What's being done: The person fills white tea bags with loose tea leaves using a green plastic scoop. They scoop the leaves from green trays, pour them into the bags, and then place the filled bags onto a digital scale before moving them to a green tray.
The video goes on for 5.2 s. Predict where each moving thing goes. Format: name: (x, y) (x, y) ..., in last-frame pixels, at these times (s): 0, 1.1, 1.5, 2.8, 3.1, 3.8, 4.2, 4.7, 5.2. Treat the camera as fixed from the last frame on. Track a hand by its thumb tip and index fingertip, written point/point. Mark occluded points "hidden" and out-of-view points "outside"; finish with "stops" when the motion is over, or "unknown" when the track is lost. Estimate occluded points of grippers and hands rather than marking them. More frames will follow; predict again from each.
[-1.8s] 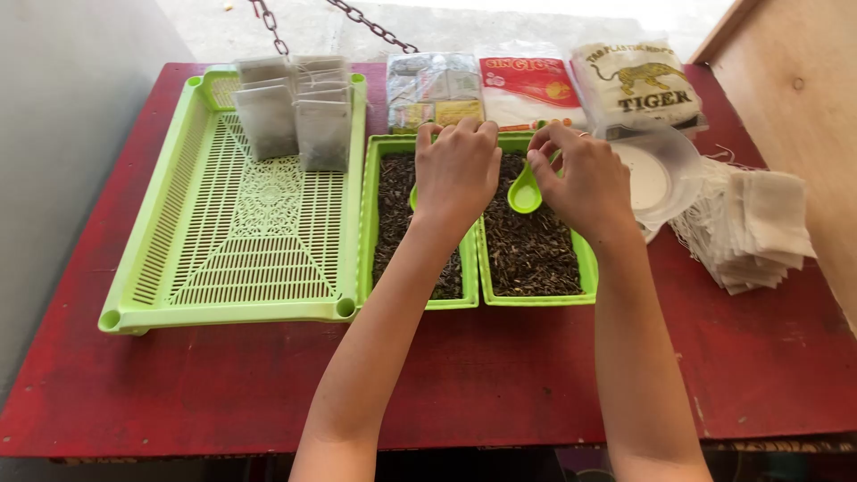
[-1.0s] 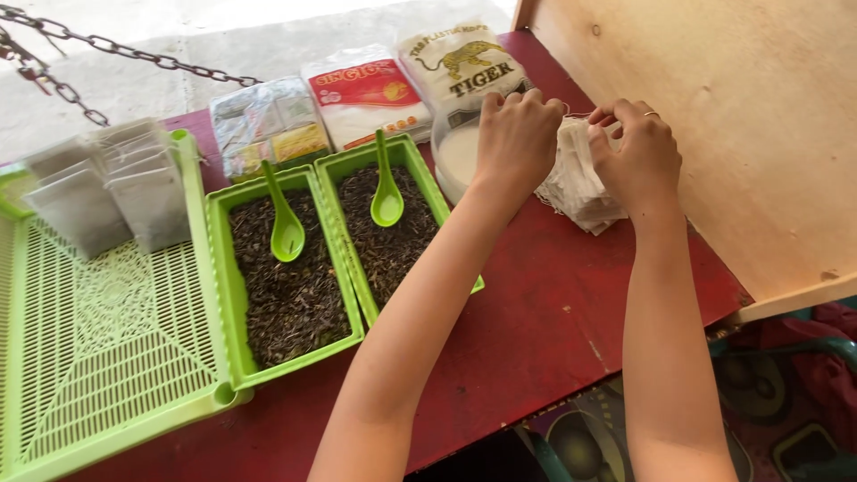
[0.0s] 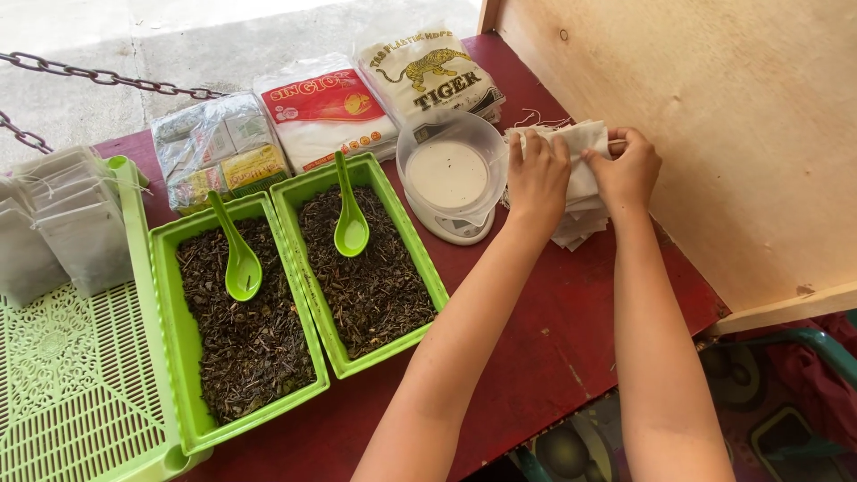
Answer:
white drawstring tea bag: (578, 155) (485, 112) (232, 221) (109, 332) (132, 328) (129, 339) (124, 340) (129, 327) (117, 319)
left hand: (554, 161)/(552, 144) (480, 110)/(449, 76) (251, 171)/(242, 155) (169, 257)/(172, 249) (184, 254)/(189, 246) (205, 257)/(198, 255) (208, 264)/(151, 251) (187, 250)/(178, 251) (206, 251)/(197, 253)
right hand: (587, 153)/(603, 137) (516, 87)/(507, 89) (299, 147)/(299, 149) (211, 236)/(202, 200) (225, 237)/(227, 232) (200, 260)/(199, 245) (201, 253)/(223, 243) (198, 226)/(207, 232) (201, 269)/(183, 253)

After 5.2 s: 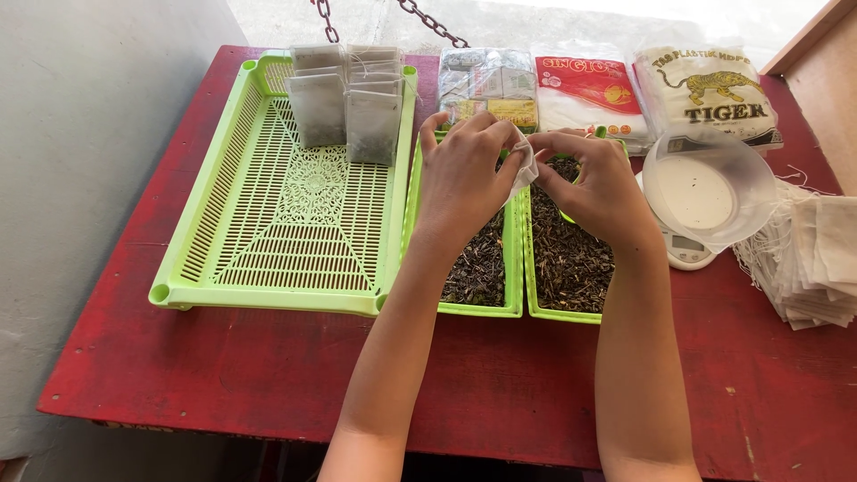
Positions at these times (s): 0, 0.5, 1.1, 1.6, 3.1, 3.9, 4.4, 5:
white drawstring tea bag: (524, 163) (519, 170) (511, 170) (511, 176) (512, 161) (522, 161) (503, 153) (501, 147)
left hand: (523, 155)/(515, 154) (508, 143)/(506, 143) (520, 156)/(505, 147) (517, 160)/(504, 155) (507, 139)/(503, 141) (525, 195)/(533, 143) (498, 189)/(490, 133) (493, 173)/(489, 135)
right hand: (525, 165)/(517, 147) (544, 144)/(545, 138) (539, 146)/(538, 142) (531, 150)/(536, 145) (548, 143)/(551, 138) (537, 163)/(542, 152) (579, 177)/(582, 144) (573, 177)/(573, 167)

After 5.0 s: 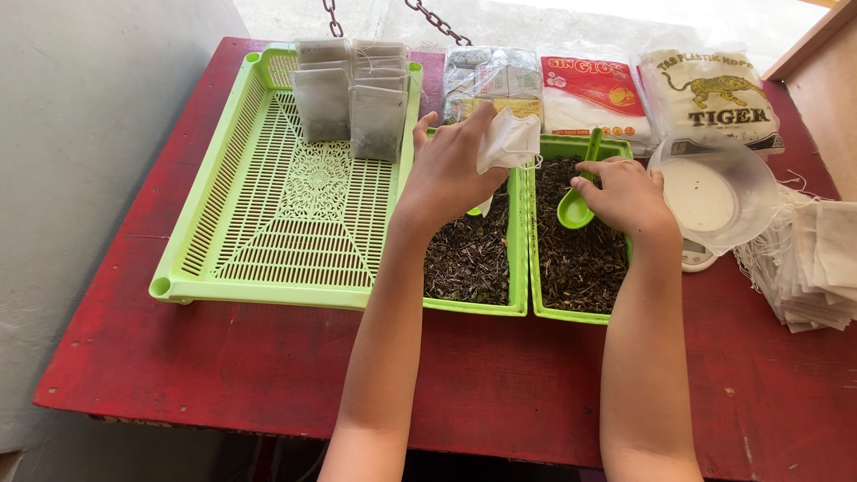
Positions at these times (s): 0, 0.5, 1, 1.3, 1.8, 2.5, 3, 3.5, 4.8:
white drawstring tea bag: (509, 145) (507, 144) (507, 141) (507, 148) (508, 154) (511, 157) (510, 163) (514, 174) (530, 172)
green plastic scoop: (581, 193) (577, 221) (587, 230) (587, 211) (589, 177) (599, 203) (614, 184) (634, 157) (598, 150)
left hand: (500, 171)/(497, 133) (500, 172)/(504, 131) (509, 166)/(503, 113) (509, 163)/(513, 144) (511, 169)/(506, 166) (503, 174)/(509, 169) (495, 180)/(497, 173) (500, 191)/(500, 182) (550, 191)/(526, 168)
right hand: (576, 177)/(577, 167) (594, 206)/(589, 150) (601, 198)/(599, 204) (604, 178)/(604, 181) (600, 169)/(595, 164) (620, 174)/(615, 194) (662, 143)/(648, 152) (717, 114)/(694, 126) (634, 132)/(619, 139)

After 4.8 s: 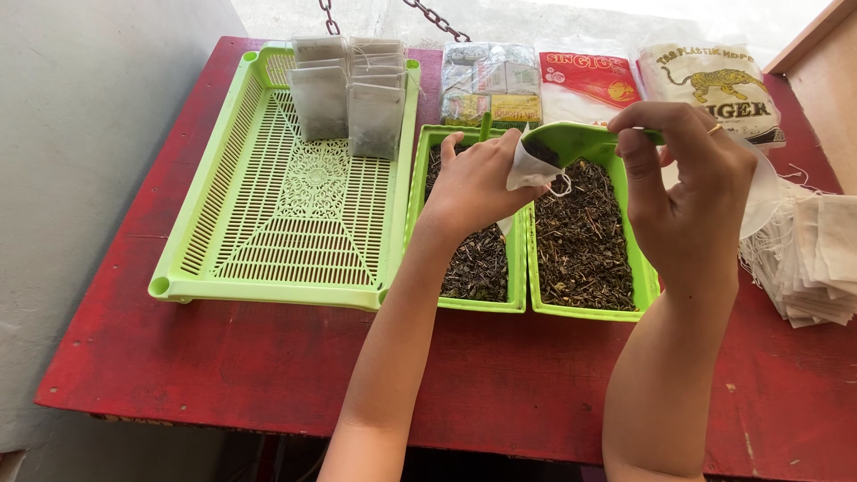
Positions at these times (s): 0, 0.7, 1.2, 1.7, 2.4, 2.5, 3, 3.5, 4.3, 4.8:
white drawstring tea bag: (528, 167) (523, 148) (516, 142) (517, 142) (525, 145) (529, 143) (544, 141) (542, 133) (560, 126) (553, 129)
green plastic scoop: (587, 139) (591, 107) (599, 181) (587, 195) (568, 199) stops
left hand: (548, 186)/(524, 163) (541, 164)/(515, 133) (526, 158)/(501, 128) (527, 162)/(504, 132) (541, 157)/(513, 141) (554, 175)/(517, 142) (532, 190)/(527, 148) (527, 176)/(516, 163) (533, 174)/(519, 164) (519, 177)/(509, 164)
right hand: (630, 124)/(616, 131) (646, 112)/(634, 120) (642, 141)/(636, 140) (636, 166)/(637, 172) (525, 153)/(537, 138) (534, 141)/(543, 137) (584, 121)/(583, 119) (537, 178)/(564, 175) (537, 188)/(547, 182) (542, 184)/(554, 178)

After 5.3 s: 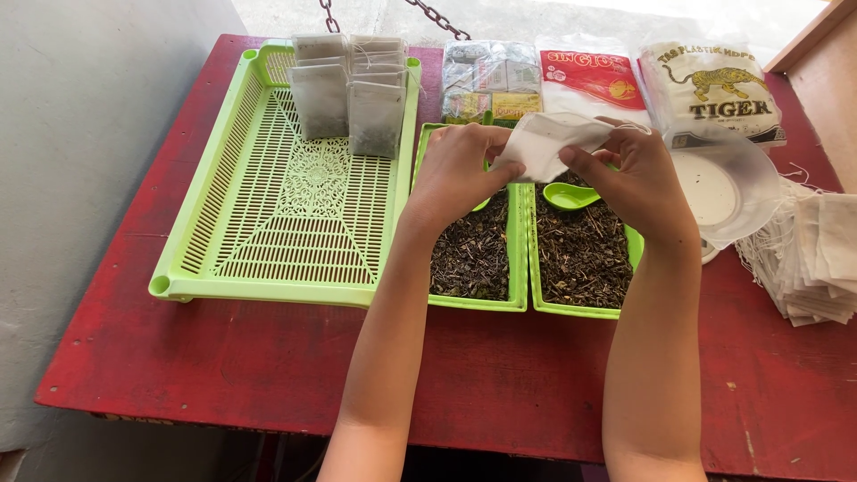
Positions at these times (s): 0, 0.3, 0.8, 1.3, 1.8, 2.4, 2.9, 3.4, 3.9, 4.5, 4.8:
white drawstring tea bag: (552, 145) (542, 158) (530, 160) (532, 170) (533, 181) (542, 169) (532, 163) (529, 173) (534, 161) (536, 148) (526, 148)
left hand: (523, 171)/(512, 166) (531, 142)/(531, 138) (529, 156)/(513, 152) (537, 164)/(531, 149) (534, 151)/(534, 153) (550, 169)/(506, 132) (527, 150)/(520, 148) (532, 151)/(527, 156) (506, 144)/(504, 145) (553, 186)/(546, 122) (520, 176)/(521, 129)
right hand: (557, 159)/(560, 148) (551, 162)/(557, 150) (618, 113)/(638, 76) (552, 159)/(556, 156) (549, 160)/(553, 155) (556, 154)/(569, 147) (587, 119)/(553, 136) (540, 153)/(545, 144) (569, 145)/(573, 136) (561, 144)/(566, 133) (578, 155)/(575, 133)

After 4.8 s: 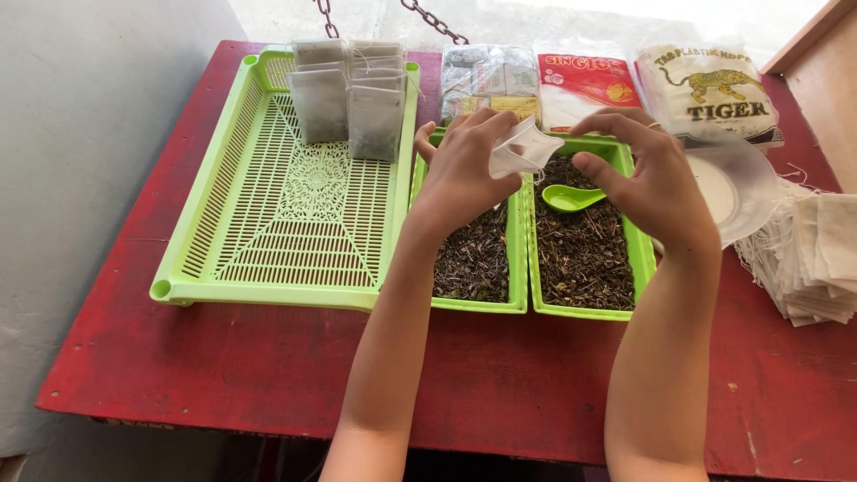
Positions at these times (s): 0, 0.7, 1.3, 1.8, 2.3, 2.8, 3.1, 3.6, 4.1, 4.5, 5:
white drawstring tea bag: (524, 151) (518, 149) (516, 154) (512, 153) (515, 154) (514, 152) (512, 151) (510, 150) (507, 151) (510, 165) (518, 183)
green plastic scoop: (583, 197) (590, 195) (592, 202) (592, 180) (580, 172) (585, 172) (589, 191) (589, 196) (616, 168) (632, 149) (611, 154)
left hand: (518, 179)/(519, 133) (513, 179)/(512, 141) (515, 179)/(514, 144) (512, 176)/(512, 147) (514, 178)/(511, 143) (514, 175)/(513, 141) (513, 176)/(511, 140) (507, 172)/(506, 138) (494, 178)/(491, 134) (501, 196)/(498, 159) (520, 206)/(506, 174)
right hand: (576, 158)/(572, 136) (618, 191)/(616, 177) (619, 212)/(613, 203) (606, 189)/(603, 174) (585, 156)/(576, 150) (587, 162)/(579, 159) (594, 171)/(587, 172) (602, 161)/(599, 173) (671, 129)/(652, 143) (703, 108)/(687, 122) (678, 103)/(656, 121)

